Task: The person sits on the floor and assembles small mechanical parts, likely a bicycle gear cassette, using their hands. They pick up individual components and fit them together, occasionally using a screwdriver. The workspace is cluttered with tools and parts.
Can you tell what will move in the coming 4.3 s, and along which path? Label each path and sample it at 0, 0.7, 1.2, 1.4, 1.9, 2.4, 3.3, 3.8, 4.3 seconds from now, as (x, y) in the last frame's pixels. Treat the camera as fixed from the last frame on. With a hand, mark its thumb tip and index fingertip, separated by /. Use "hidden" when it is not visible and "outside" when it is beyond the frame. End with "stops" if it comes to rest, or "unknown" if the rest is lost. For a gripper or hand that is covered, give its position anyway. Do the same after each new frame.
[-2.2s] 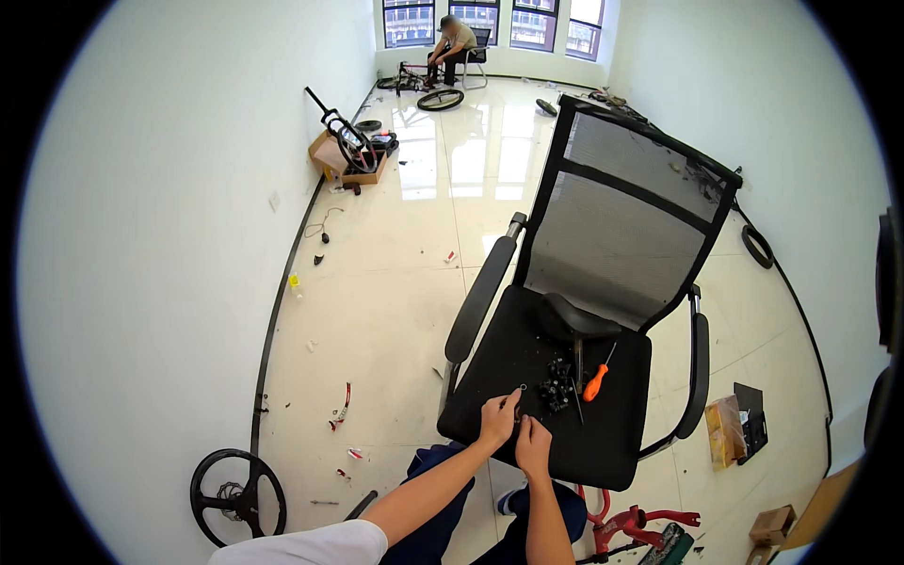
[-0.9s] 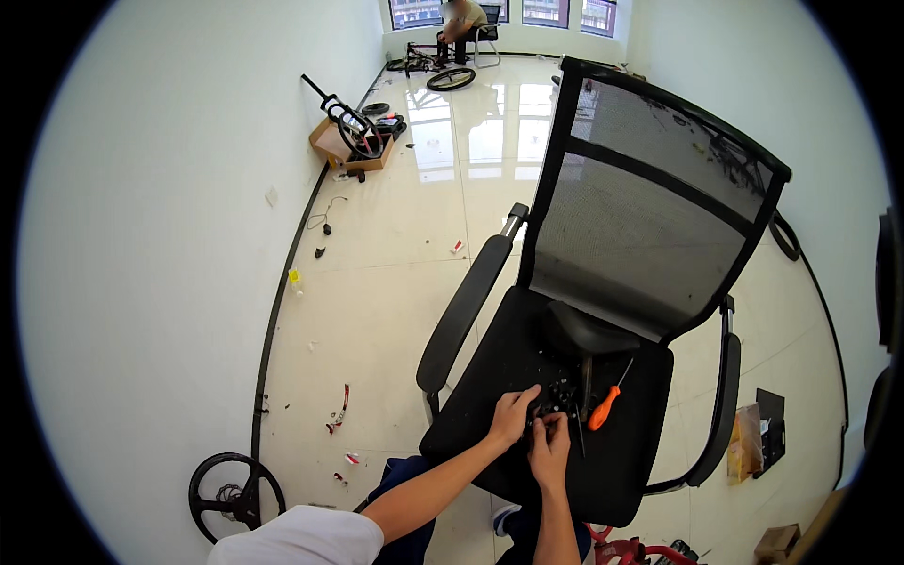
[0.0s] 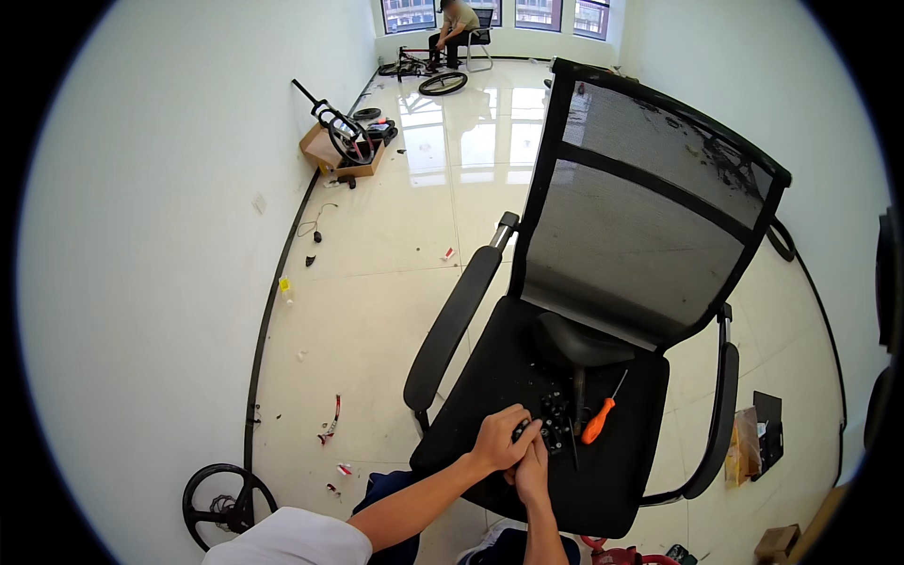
black bicycle brake caliper: (521, 429) (510, 432) (501, 426) (506, 425) (531, 430) (525, 418) (520, 419) (530, 421) (523, 416)
thin dark hex key: hidden hidden hidden (530, 425) (549, 427) (544, 443) (524, 442) (534, 435) (523, 428)
left hand: (537, 420)/(529, 423) (524, 432)/(525, 414) (515, 430)/(512, 422) (519, 437)/(513, 410) (542, 440)/(533, 419) (540, 425)/(531, 415) (526, 423)/(522, 421) (536, 426)/(532, 419) (536, 421)/(536, 419)
right hand: (530, 430)/(514, 431) (527, 427)/(519, 435) (535, 427)/(533, 435) (532, 425)/(529, 435) (551, 424)/(544, 430) (544, 428)/(537, 427) (518, 444)/(525, 440) (530, 435)/(532, 439) (528, 435)/(529, 437)

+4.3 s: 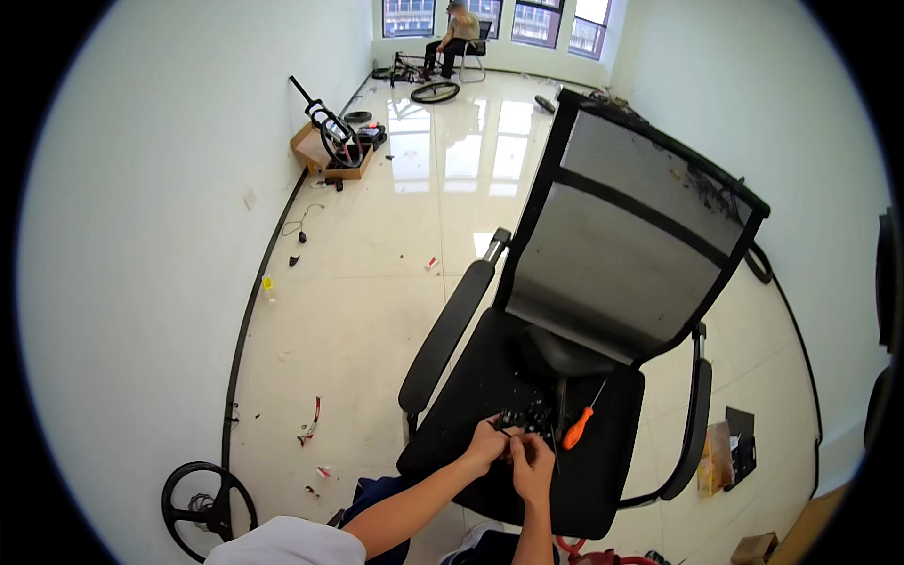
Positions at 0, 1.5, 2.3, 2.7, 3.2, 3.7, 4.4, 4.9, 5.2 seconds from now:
black bicycle brake caliper: (507, 424) (520, 423) (516, 438) (519, 429) (520, 424) (521, 430) (516, 430) (522, 436) (531, 431)
right hand: (514, 441)/(514, 443) (538, 429)/(527, 432) (538, 431)/(531, 430) (541, 429)/(530, 430) (543, 427)/(530, 431) (540, 434)/(531, 433) (550, 442)/(567, 418) (591, 389)/(594, 366) (545, 444)/(545, 433)

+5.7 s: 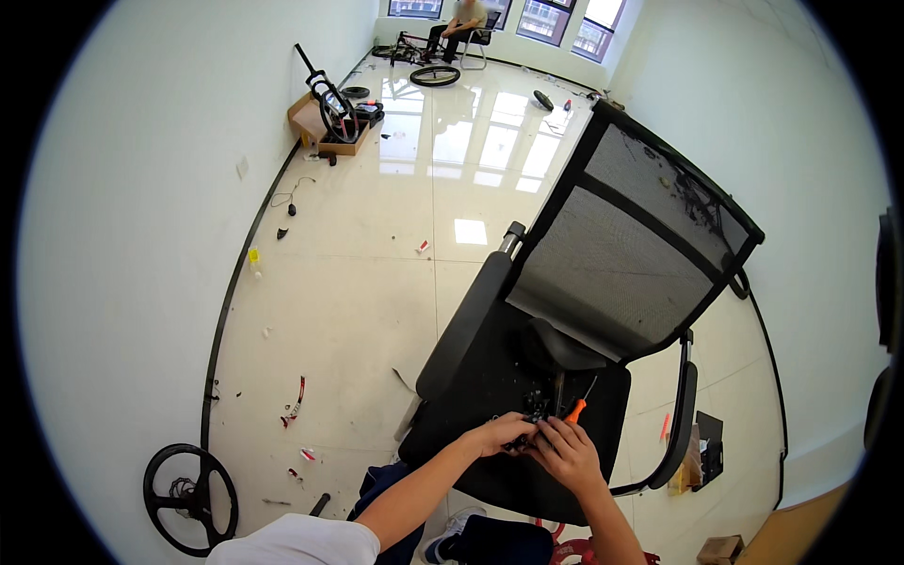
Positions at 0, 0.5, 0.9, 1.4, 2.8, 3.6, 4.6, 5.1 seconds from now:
black bicycle brake caliper: (524, 436) (521, 433) (518, 434) (518, 426) (530, 413) (523, 408) (522, 398) (521, 397)
left hand: (535, 433)/(531, 437) (541, 411)/(538, 436) (534, 425)/(527, 440) (516, 419)/(518, 433) (543, 401)/(538, 412) (519, 386)/(532, 406) (528, 397)/(527, 392) (529, 400)/(526, 392)
right hand: (534, 450)/(541, 435) (524, 438)/(542, 421) (516, 441)/(537, 431) (526, 412)/(535, 409) (577, 416)/(574, 411) (553, 412)/(552, 406) (534, 408)/(528, 414) (529, 417)/(526, 423)

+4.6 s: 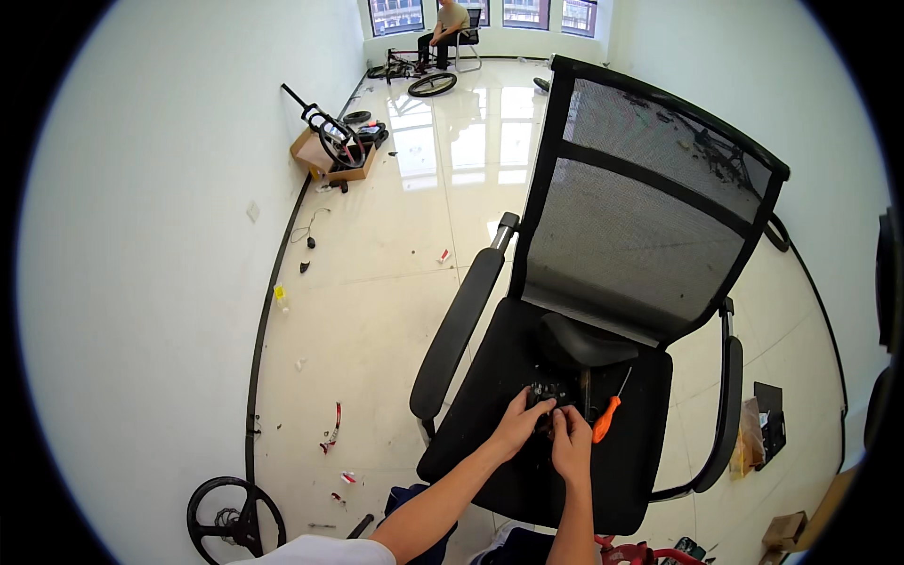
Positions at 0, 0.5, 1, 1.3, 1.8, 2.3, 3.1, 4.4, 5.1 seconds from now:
left hand: (550, 400)/(550, 394) (552, 403)/(549, 394) (554, 395)/(551, 388) (556, 400)/(552, 396) (557, 402)/(551, 396) (557, 404)/(552, 395) (557, 401)/(548, 392) (547, 394)/(543, 415) (545, 395)/(543, 421)
right hand: (557, 412)/(551, 419) (552, 423)/(549, 429) (562, 411)/(559, 413) (561, 415)/(558, 416) (559, 415)/(557, 420) (560, 414)/(553, 426) (559, 409)/(553, 423) (542, 426)/(545, 430) (532, 420)/(534, 431)

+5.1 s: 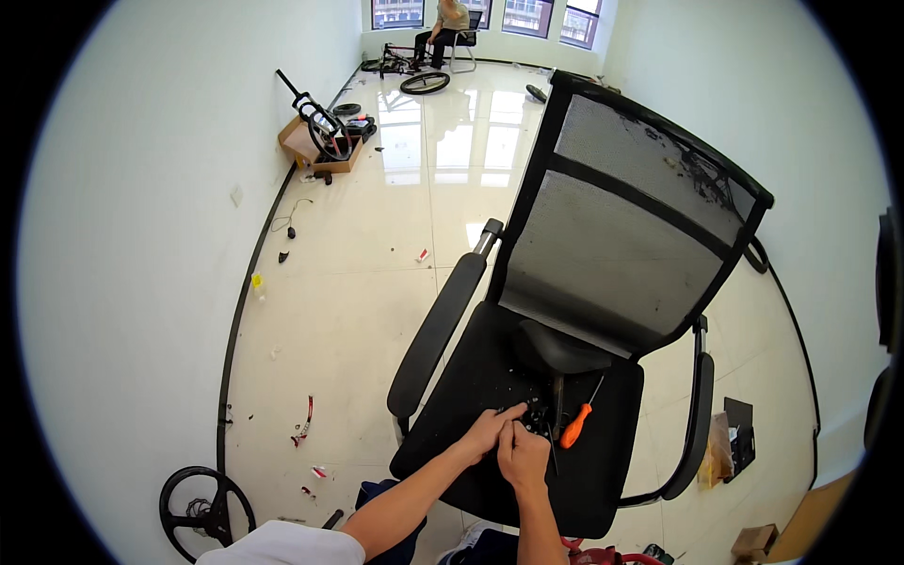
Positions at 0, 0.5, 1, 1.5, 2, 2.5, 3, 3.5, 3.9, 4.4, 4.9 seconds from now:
black bicycle brake caliper: (506, 420) (493, 409) (494, 410) (499, 414) (493, 409) (496, 409) (493, 404) (489, 402) (496, 397) (509, 409) (514, 415)
left hand: (519, 401)/(516, 426) (506, 389)/(504, 417) (509, 388)/(504, 415) (515, 397)/(497, 416) (507, 393)/(497, 418) (510, 393)/(496, 411) (504, 389)/(497, 415) (505, 387)/(497, 409) (509, 393)/(485, 359) (526, 405)/(518, 409) (530, 413)/(513, 418)
right hand: (506, 424)/(507, 435) (512, 420)/(511, 433) (511, 417)/(505, 434) (513, 420)/(501, 434) (510, 422)/(502, 427) (511, 417)/(499, 435) (506, 419)/(500, 427) (507, 416)/(496, 430) (510, 404)/(502, 411) (523, 419)/(517, 426) (527, 420)/(525, 427)

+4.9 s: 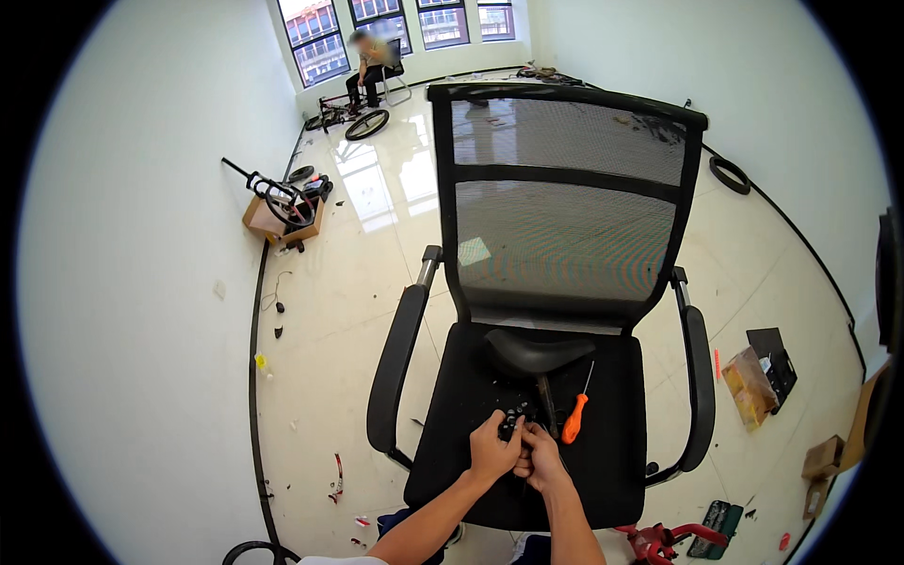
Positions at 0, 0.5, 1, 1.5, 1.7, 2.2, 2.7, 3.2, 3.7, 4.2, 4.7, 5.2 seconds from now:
black bicycle brake caliper: (508, 424) (494, 417) (493, 436) (506, 435) (500, 436) (493, 456) (503, 442) (481, 420) stops
thin dark hex key: hidden (520, 426) (492, 437) (503, 444) (497, 456) (482, 469) (474, 456) (503, 430) (546, 425) (530, 420) (513, 413) (504, 417)
left hand: (524, 418)/(508, 427) (512, 419)/(501, 414) (503, 414)/(506, 424) (511, 413)/(523, 430) (505, 406)/(521, 427) (519, 414)/(521, 441) (512, 407)/(513, 430) (471, 384)/(484, 400) (492, 397)/(485, 409) (488, 391)/(494, 407) stops
right hand: (524, 425)/(524, 433) (531, 408)/(519, 416) (497, 440)/(490, 428) (498, 454)/(506, 443) (492, 465)/(502, 452) (482, 476)/(501, 465) (474, 461)/(495, 454) (495, 430)/(493, 422) (547, 415)/(546, 409) (522, 423)/(520, 423) (515, 423)/(510, 422) (507, 420)/(505, 418)

